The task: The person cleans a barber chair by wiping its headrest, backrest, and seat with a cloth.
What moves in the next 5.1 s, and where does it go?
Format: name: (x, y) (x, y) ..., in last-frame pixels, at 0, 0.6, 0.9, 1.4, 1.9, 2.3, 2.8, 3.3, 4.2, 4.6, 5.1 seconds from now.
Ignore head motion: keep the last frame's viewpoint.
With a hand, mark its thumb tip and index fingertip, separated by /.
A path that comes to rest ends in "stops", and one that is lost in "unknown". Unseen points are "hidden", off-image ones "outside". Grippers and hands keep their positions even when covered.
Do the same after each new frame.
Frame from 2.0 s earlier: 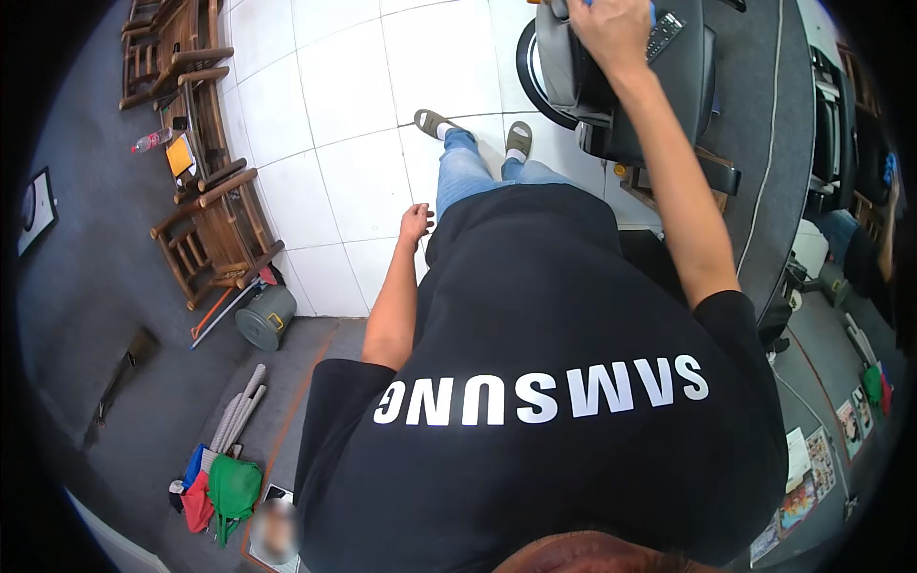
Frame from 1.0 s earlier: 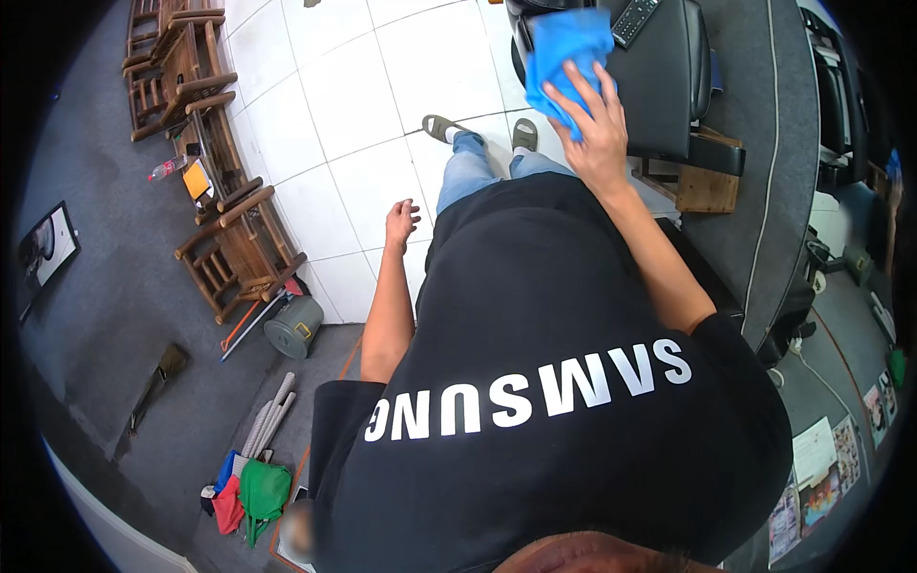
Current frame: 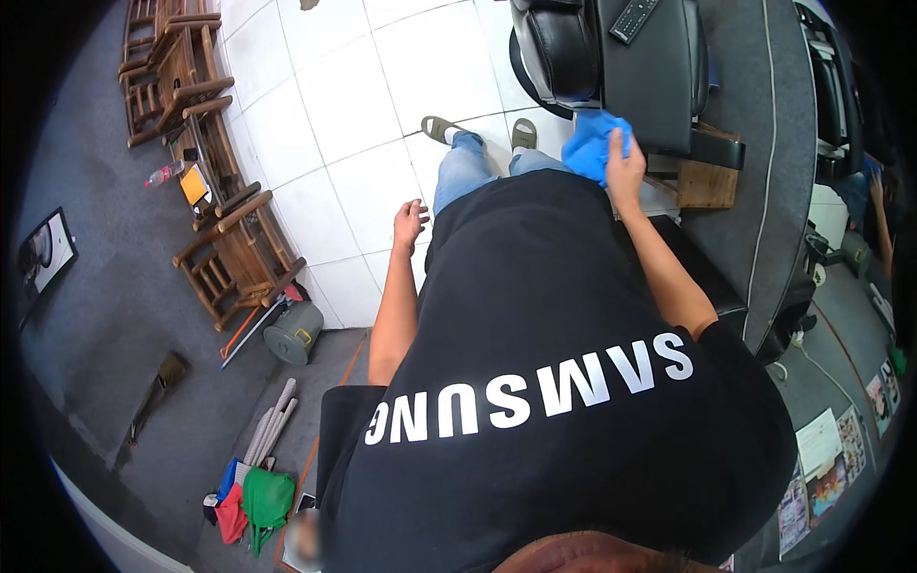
blue cleaning cloth: (592, 145) (580, 64) (580, 162) (539, 99) (541, 108) (556, 118) (571, 122) (562, 138) (541, 45) (561, 145) (556, 15)
left hand: (416, 201)/(420, 201) (414, 197)/(418, 198) (415, 203)/(418, 203) (409, 211)/(411, 211) (421, 208)/(424, 208) (423, 213)/(427, 212) (414, 213)/(416, 212) (401, 222)/(405, 223) (414, 204)/(419, 203) (406, 217)/(411, 216) (413, 225)/(418, 225)
right hand: (609, 132)/(609, 124) (561, 111)/(564, 84) (618, 151)/(600, 145) (580, 87)/(564, 70) (585, 93)/(567, 79) (587, 102)/(570, 92) (605, 112)/(589, 108) (606, 132)/(594, 124) (517, 60)/(526, 35) (564, 142)/(576, 140) (518, 33)/(528, 2)

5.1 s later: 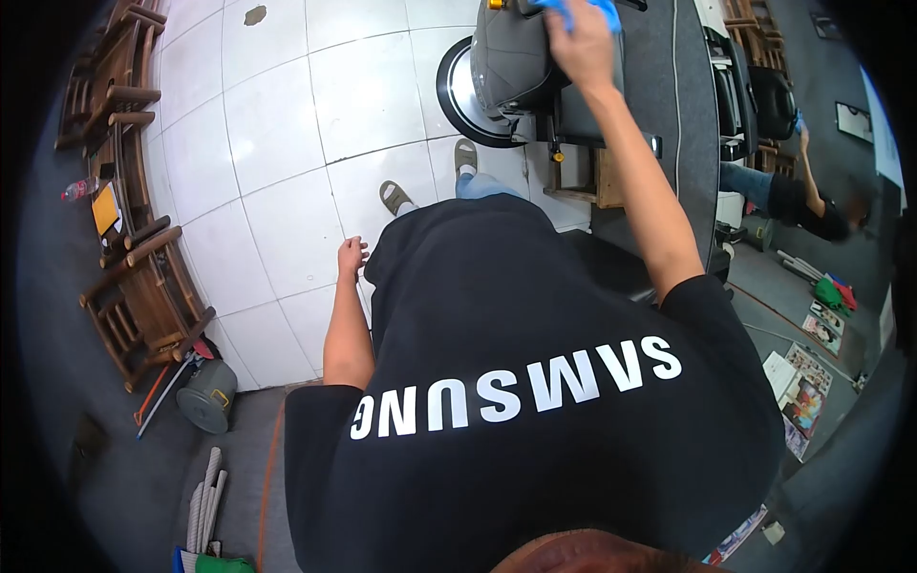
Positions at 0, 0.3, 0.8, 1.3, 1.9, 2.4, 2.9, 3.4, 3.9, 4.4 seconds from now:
blue cleaning cloth: (585, 11) (516, 58) (526, 119) (550, 39) (535, 126) (617, 76) (571, 28) (622, 32) outside (618, 4)
left hand: (358, 236)/(361, 238) (357, 229)/(361, 230) (353, 262)/(357, 265) (357, 216)/(360, 218) (492, 129)/(476, 107) (616, 71)/(600, 62) (553, 43)/(526, 25) (570, 43)/(533, 14) (559, 46)/(524, 19) (568, 45)/(531, 19)
right hand: (554, 18)/(564, 0) (508, 95)/(511, 93) (534, 85)/(539, 87) (530, 87)/(527, 59) (548, 116)/(538, 116) (651, 80)/(661, 76) (565, 31)/(587, 16) (645, 30)/(625, 20) outside (650, 9)/outside

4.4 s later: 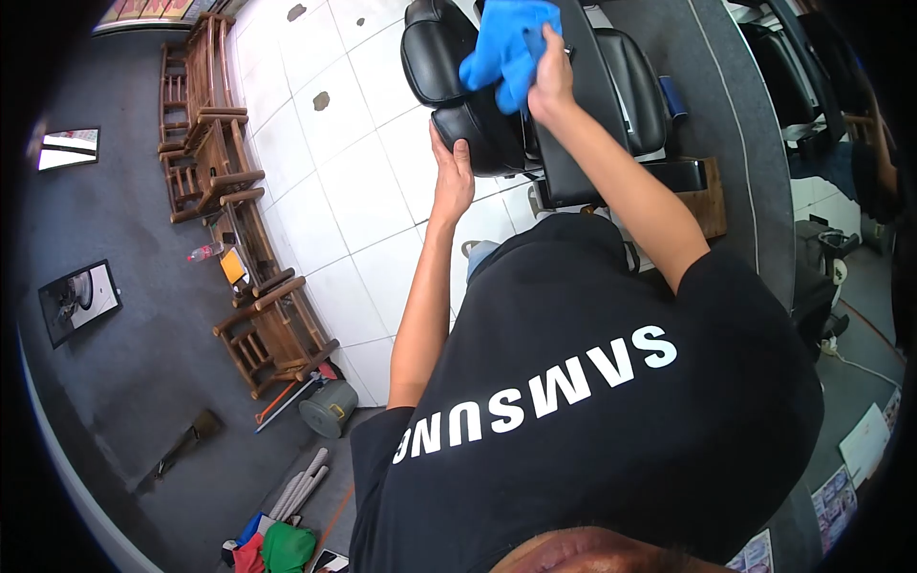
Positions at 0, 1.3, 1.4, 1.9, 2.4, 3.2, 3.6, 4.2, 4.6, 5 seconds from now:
blue cleaning cloth: (509, 46) (488, 36) (481, 57) (468, 56) (435, 122) (420, 205) (397, 198) (427, 127) (484, 187) (437, 108)
left hand: (461, 140)/(434, 120) (462, 142)/(434, 123) (463, 142)/(435, 123) (459, 140)/(433, 120) (450, 240)/(450, 238) (398, 231)/(429, 201) (379, 202)/(392, 187) (452, 152)/(440, 136) (465, 172)/(485, 179) (451, 121)/(452, 116)
right hand: (548, 26)/(521, 24) (498, 32)/(497, 38) (478, 65)/(486, 67) (487, 10)/(473, 7) (453, 164)/(445, 151) (416, 179)/(417, 189) (354, 116)/(369, 100) (369, 68)/(385, 56) (363, 64)/(383, 54) (370, 61)/(390, 51)

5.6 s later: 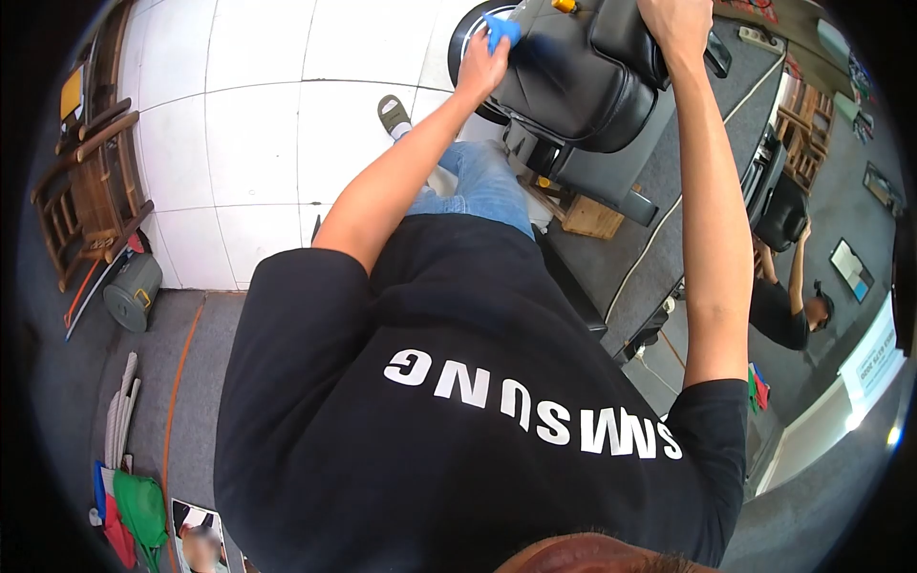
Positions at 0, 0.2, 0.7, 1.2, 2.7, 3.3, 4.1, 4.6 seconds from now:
blue cleaning cloth: (503, 32) (525, 14) (536, 58) (564, 50) (547, 76) (516, 47) (563, 138) (565, 140)
left hand: (505, 39)/(496, 33) (535, 26)/(524, 15) (563, 89)/(556, 71) (581, 85)/(571, 66) (558, 125)/(554, 105) (520, 51)/(516, 53) (529, 102)/(565, 112) (527, 99)/(558, 100)

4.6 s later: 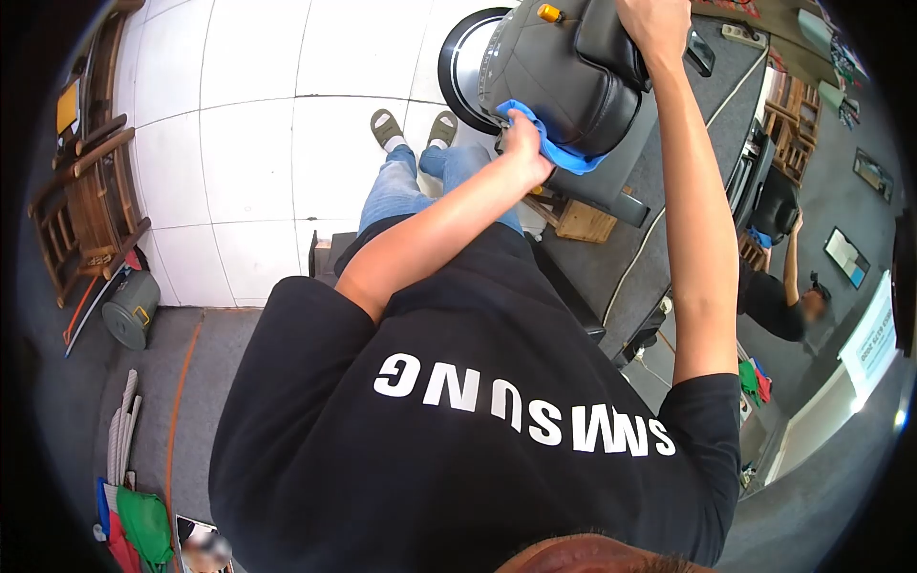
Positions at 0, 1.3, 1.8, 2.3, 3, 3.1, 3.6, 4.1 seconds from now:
blue cleaning cloth: (555, 146) (560, 183) (621, 93) (527, 156) (612, 125) (596, 158) (409, 111) (761, 127)
left hand: (516, 108)/(546, 107) (551, 205)/(555, 185) (610, 157)/(627, 142) (532, 183)/(530, 172) (581, 178)/(608, 170) (572, 207)/(588, 193) (412, 136)/(407, 93) (520, 136)/(559, 64)
right hand: outside outside outside outside outside outside (608, 101)/(610, 79) (734, 154)/(736, 130)

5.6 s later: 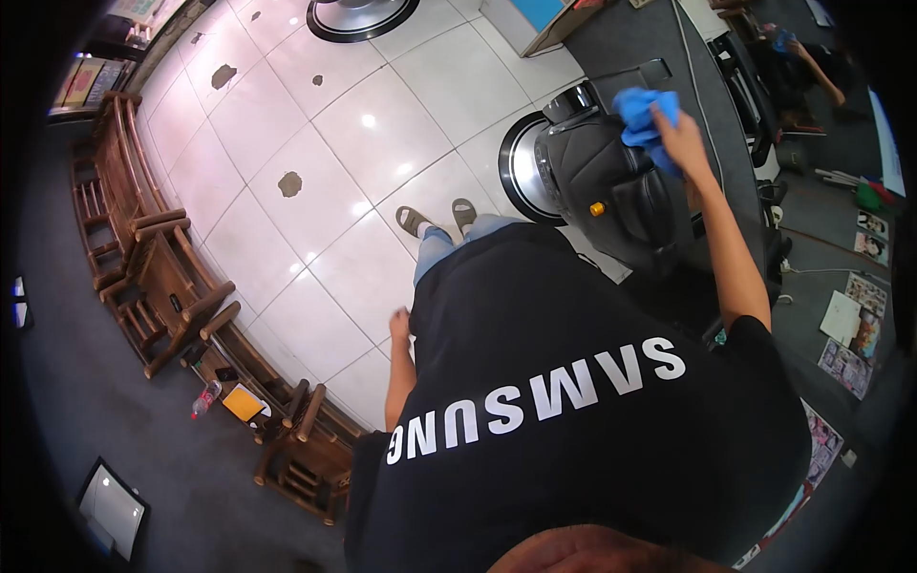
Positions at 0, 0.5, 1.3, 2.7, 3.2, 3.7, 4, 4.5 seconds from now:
blue cleaning cloth: (648, 122) (597, 117) (574, 119) (567, 104) (561, 109) (549, 118) (562, 64) (557, 99)
left hand: (405, 304)/(408, 310) (347, 243)/(350, 240) (409, 250)/(409, 251) (405, 232)/(407, 236) (368, 245)/(371, 251) (388, 172)/(390, 182) (389, 159)/(390, 170) (402, 181)/(404, 193)
right hand: (651, 109)/(654, 118) (593, 137)/(594, 116) (588, 128)/(586, 129) (573, 120)/(569, 116) (551, 121)/(552, 118) (552, 135)/(552, 135) (560, 68)/(560, 65) (560, 107)/(559, 109)

